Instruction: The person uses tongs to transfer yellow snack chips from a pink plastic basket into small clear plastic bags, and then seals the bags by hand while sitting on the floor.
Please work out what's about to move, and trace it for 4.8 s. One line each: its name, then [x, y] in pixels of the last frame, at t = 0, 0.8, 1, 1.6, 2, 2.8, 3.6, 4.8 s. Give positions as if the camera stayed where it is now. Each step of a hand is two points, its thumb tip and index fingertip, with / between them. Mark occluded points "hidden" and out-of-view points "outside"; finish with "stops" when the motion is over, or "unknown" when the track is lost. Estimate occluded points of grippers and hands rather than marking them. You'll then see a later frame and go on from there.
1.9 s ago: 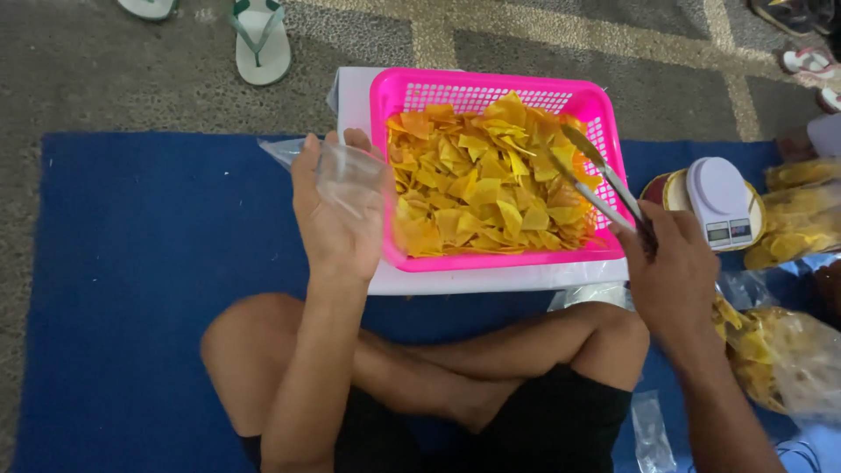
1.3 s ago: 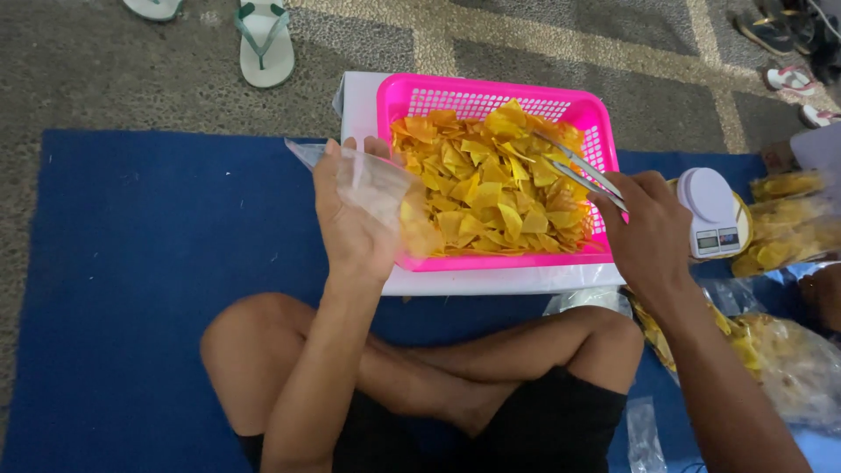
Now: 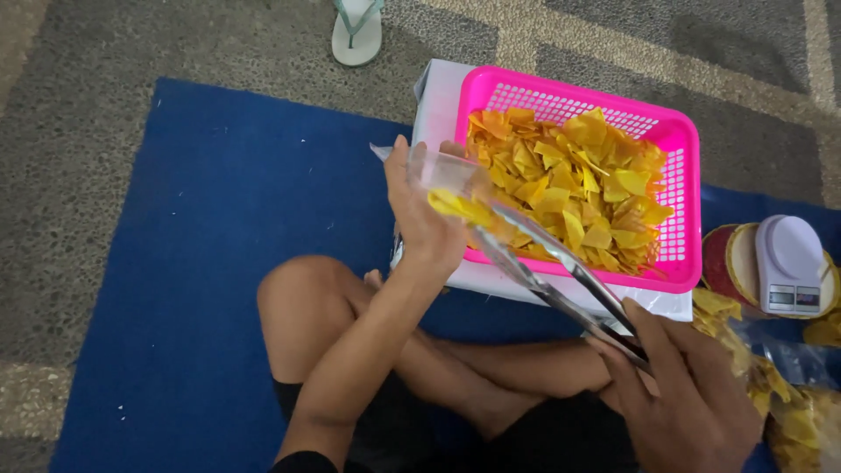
metal tongs: [559, 280] [592, 213] [568, 186] [562, 171] [639, 291] [537, 260] [580, 264] [548, 249]
small clear plastic bag: [444, 181] [415, 181] [414, 182] [415, 181] [406, 175] [442, 200] [402, 189] [407, 190]
small portion of yellow chips: [456, 206] [392, 166] [390, 165] [388, 163] [380, 160] [416, 177] [385, 174] [388, 175]
left hand: [398, 146]/[423, 149] [371, 145]/[394, 150] [370, 146]/[394, 151] [366, 140]/[392, 147] [358, 142]/[384, 145] [386, 154]/[412, 137] [344, 146]/[378, 137] [350, 147]/[382, 135]
right hand: [606, 347]/[637, 309] [615, 250]/[630, 221] [591, 220]/[602, 194] [584, 204]/[595, 181] [662, 344]/[684, 301] [576, 309]/[595, 263] [610, 301]/[629, 269] [561, 278]/[573, 243]

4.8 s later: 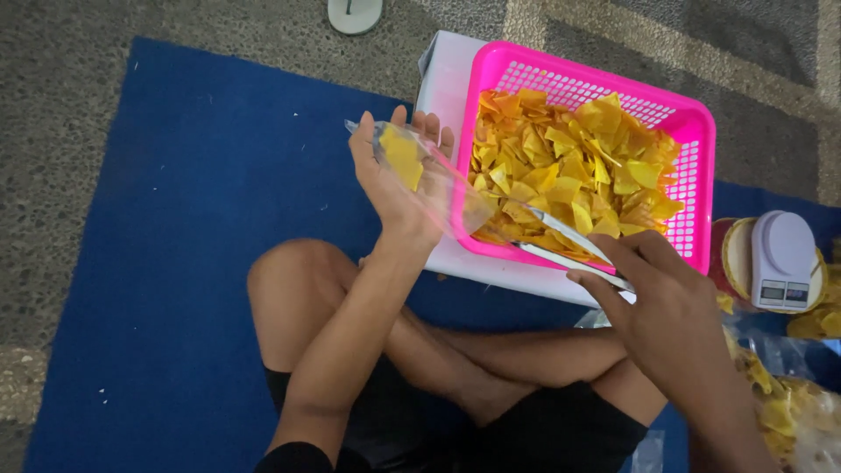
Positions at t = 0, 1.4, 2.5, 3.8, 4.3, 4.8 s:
metal tongs: [568, 247] [619, 259] [535, 263] [673, 216] [660, 329] [572, 274]
small clear plastic bag: [420, 173] [422, 170] [419, 177] [447, 198] [420, 172] [444, 185]
small portion of yellow chips: [402, 155] [406, 154] [399, 165] [430, 172] [395, 151] [427, 168]
left hand: [364, 122]/[397, 111] [370, 119]/[400, 112] [350, 135]/[391, 138] [390, 145]/[441, 138] [348, 132]/[394, 116] [386, 145]/[426, 118]
right hand: [579, 278]/[594, 242] [656, 309]/[677, 270] [575, 334]/[610, 288] [695, 256]/[710, 234] [708, 393]/[732, 349] [626, 337]/[636, 298]

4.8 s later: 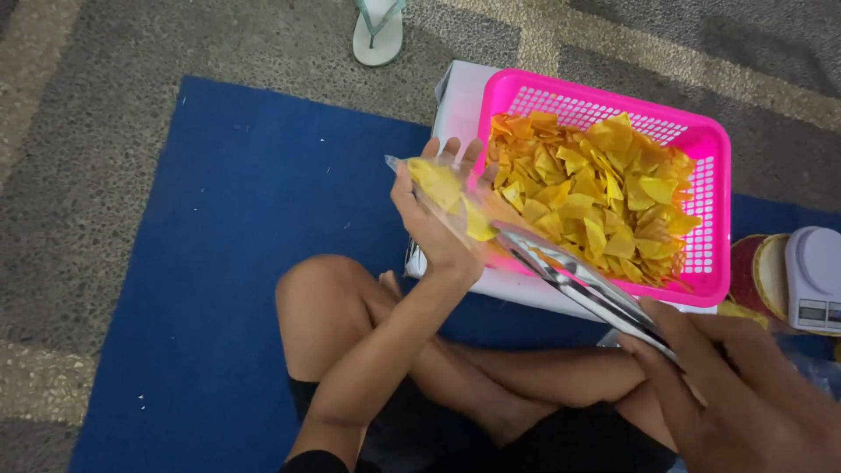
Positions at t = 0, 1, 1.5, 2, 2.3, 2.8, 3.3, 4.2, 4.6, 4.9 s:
metal tongs: [585, 286] [626, 294] [707, 208] [688, 188] [693, 212] [671, 265] [646, 271] [667, 254] [675, 255] [684, 271]
right hand: [642, 349]/[649, 309] [677, 384]/[719, 337] [720, 244]/[740, 225] [700, 218]/[714, 205] [706, 247]/[730, 227] [689, 306]/[720, 278] [670, 306]/[689, 285] [704, 315]/[702, 298] [711, 320]/[710, 301] [705, 316]/[727, 299]

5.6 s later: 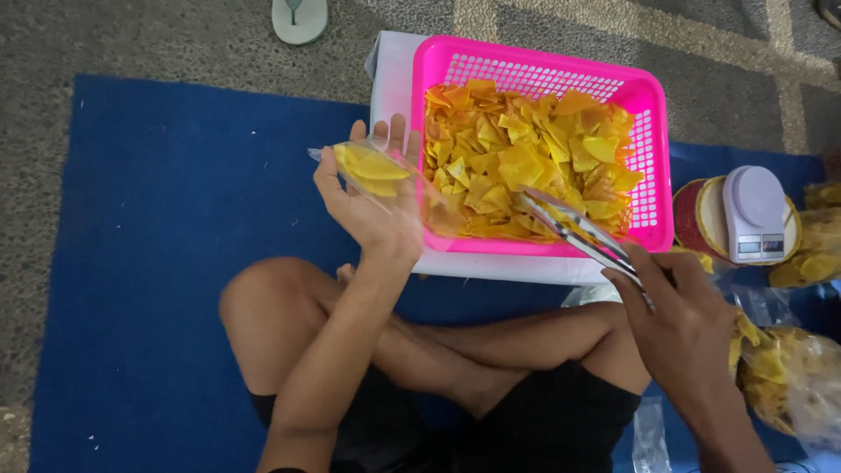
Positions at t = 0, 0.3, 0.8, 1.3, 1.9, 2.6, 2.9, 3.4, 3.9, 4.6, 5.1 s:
metal tongs: [585, 236] [609, 232] [583, 303] [491, 246] [558, 280] [656, 243] [634, 237] [609, 242] [619, 245] [568, 302] [555, 305]
small clear plastic bag: [385, 181] [383, 184] [389, 178] [398, 172] [359, 164] [397, 175] [408, 179] [408, 175] [408, 175] [402, 174] [402, 177]
small portion of yellow chips: [371, 168] [370, 168] [376, 163] [380, 159] [347, 159] [384, 169] [390, 162] [392, 161] [390, 161] [388, 162] [380, 160]
left hand: [325, 153]/[358, 124] [324, 153]/[357, 125] [331, 147]/[362, 119] [347, 158]/[368, 119] [296, 145]/[338, 123] [336, 142]/[375, 144] [345, 146]/[387, 128] [348, 145]/[391, 127] [346, 146]/[388, 130] [339, 145]/[383, 122] [334, 156]/[370, 121]
right hand: [614, 273]/[631, 246] [640, 276]/[658, 250] [626, 360]/[638, 315] [527, 289]/[545, 253] [594, 345]/[619, 295] [662, 286]/[695, 265] [649, 268]/[672, 240] [629, 275]/[646, 253] [639, 285]/[658, 268] [601, 358]/[611, 317] [585, 364]/[596, 319]

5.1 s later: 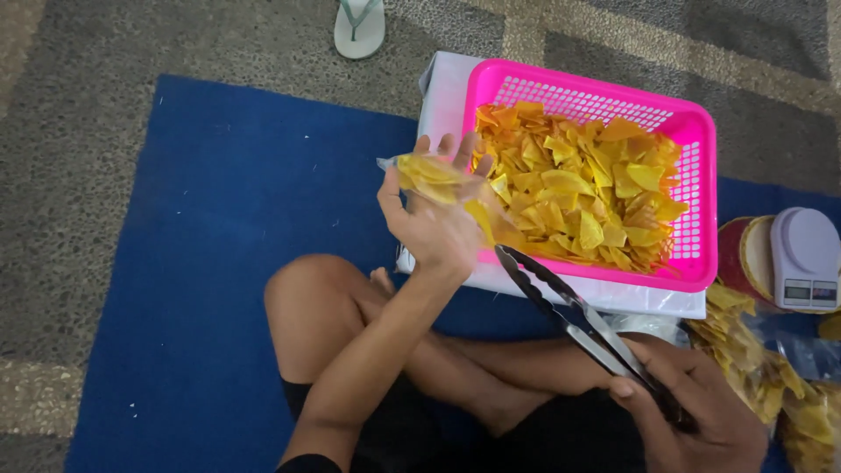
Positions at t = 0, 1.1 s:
metal tongs: [589, 331] [571, 305]
small clear plastic bag: [449, 194] [485, 209]
small portion of yellow chips: [431, 177] [465, 197]
left hand: [391, 169]/[425, 141] [449, 194]/[462, 159]
right hand: [616, 393]/[631, 349] [594, 356]/[621, 322]

